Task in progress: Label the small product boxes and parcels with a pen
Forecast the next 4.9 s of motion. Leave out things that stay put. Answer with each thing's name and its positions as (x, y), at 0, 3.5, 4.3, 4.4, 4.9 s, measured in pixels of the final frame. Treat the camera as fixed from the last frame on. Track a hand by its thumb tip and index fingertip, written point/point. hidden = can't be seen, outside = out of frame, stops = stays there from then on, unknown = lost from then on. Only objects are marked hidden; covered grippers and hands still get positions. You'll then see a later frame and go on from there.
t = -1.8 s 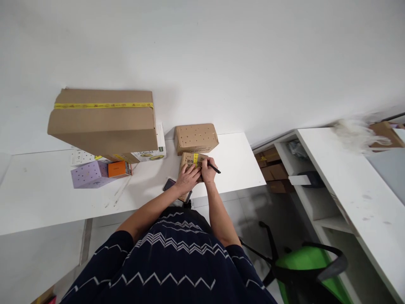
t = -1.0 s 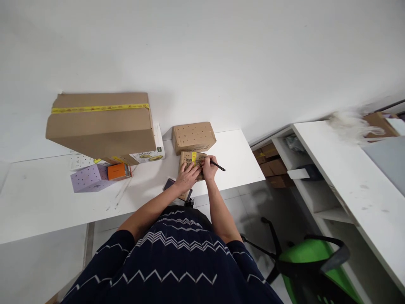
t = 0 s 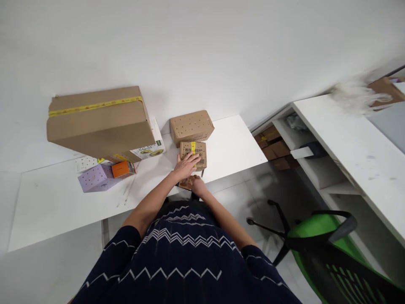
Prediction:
smartphone: (186, 183) (193, 174) (184, 130) (188, 132) (192, 142)
large cardboard box with yellow tape: (103, 124) (103, 124) (115, 124) stops
right hand: (188, 182)/(190, 179) (200, 166)/(184, 166) (181, 135)/(190, 130) (185, 136)/(196, 131) (152, 138)/(152, 120)

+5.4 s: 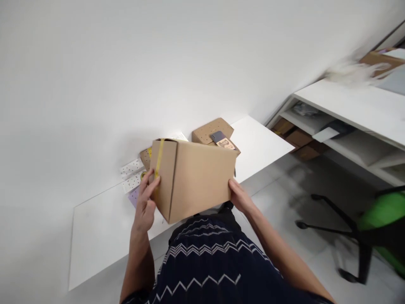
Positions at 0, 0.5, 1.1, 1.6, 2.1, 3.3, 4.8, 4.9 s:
black pen: (235, 168) (235, 168) (235, 168) (235, 168) (235, 168) (235, 168) (215, 166) (213, 168)
large cardboard box with yellow tape: (193, 178) (194, 178) (203, 174) (199, 186) (200, 188) (196, 178) stops
left hand: (154, 199)/(160, 178) (190, 191)/(188, 181) (191, 198)/(186, 184) (192, 176)/(191, 170) (166, 185)/(172, 190) (182, 192)/(171, 183) (204, 192)/(203, 181) (205, 193)/(204, 182)
right hand: (228, 181)/(221, 175) (208, 186)/(205, 183) (208, 200)/(207, 193) (201, 202)/(196, 207) (234, 180)/(231, 185) (225, 175)/(223, 175) (204, 166)/(203, 166) (204, 166)/(202, 167)

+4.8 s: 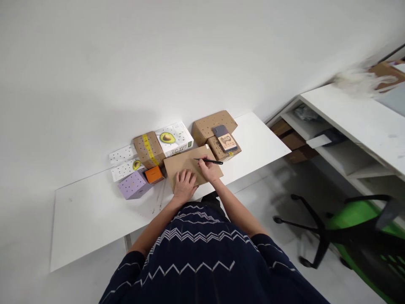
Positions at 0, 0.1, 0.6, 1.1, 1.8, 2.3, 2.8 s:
black pen: (211, 161) (209, 163) (207, 163) (210, 162) (232, 158) (224, 172) (217, 182)
right hand: (201, 160)/(199, 160) (200, 160)/(198, 161) (199, 161)/(198, 163) (201, 160)/(199, 162) (226, 160)/(224, 165) (216, 178)/(215, 175) (222, 174)/(219, 171)

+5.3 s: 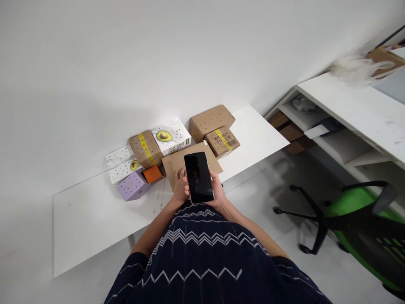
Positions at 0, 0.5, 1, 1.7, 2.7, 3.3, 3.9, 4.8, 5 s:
smartphone: (199, 177) (199, 176) (200, 175) hidden (234, 164) stops
large cardboard box with yellow tape: (182, 165) (182, 165) (182, 165) (182, 165) (193, 164) (241, 129) (225, 108) stops
white avocado-print box: (170, 137) (170, 137) (170, 137) (170, 137) (170, 137) (170, 137) (170, 141) (182, 159) (182, 159)

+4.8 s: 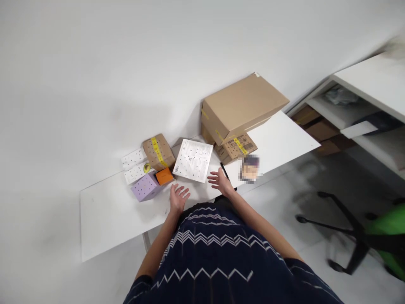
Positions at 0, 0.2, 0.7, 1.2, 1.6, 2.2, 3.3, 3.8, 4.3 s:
black pen: (225, 171) hidden hidden hidden (225, 173) (235, 179) (234, 184) (235, 177) hidden
white avocado-print box: (193, 160) (193, 160) (188, 166) (197, 170) (199, 173) (205, 174) (204, 168) (205, 174) (204, 166)
left hand: (173, 186)/(178, 186) (173, 183)/(177, 184) (172, 172)/(179, 175) (180, 182)/(180, 171) (184, 185)/(179, 173) (185, 180)/(182, 176) (189, 190)/(186, 183) (183, 171)/(185, 172) (189, 185)/(185, 177)
right hand: (220, 168)/(210, 174) (216, 165)/(215, 166) (201, 155)/(207, 150) (229, 171)/(225, 175) (225, 179)/(222, 179) (232, 178)/(233, 177) (230, 180)/(226, 178) (228, 171)/(225, 175) unknown

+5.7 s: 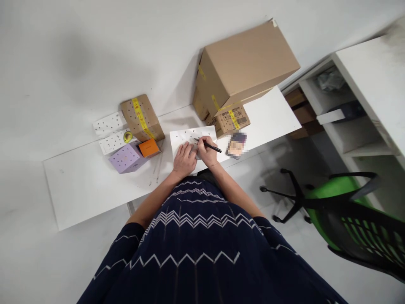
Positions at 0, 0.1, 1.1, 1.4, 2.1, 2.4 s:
black pen: (209, 145) (209, 145) (241, 151) (229, 154) (210, 158) (210, 158)
smartphone: (237, 144) (237, 144) (237, 144) (237, 144) (237, 141) (235, 155)
right hand: (200, 139)/(199, 142) (199, 139)/(198, 142) (230, 146)/(230, 148) (210, 156)/(211, 154) (225, 147)/(237, 143) (230, 159)/(231, 154)

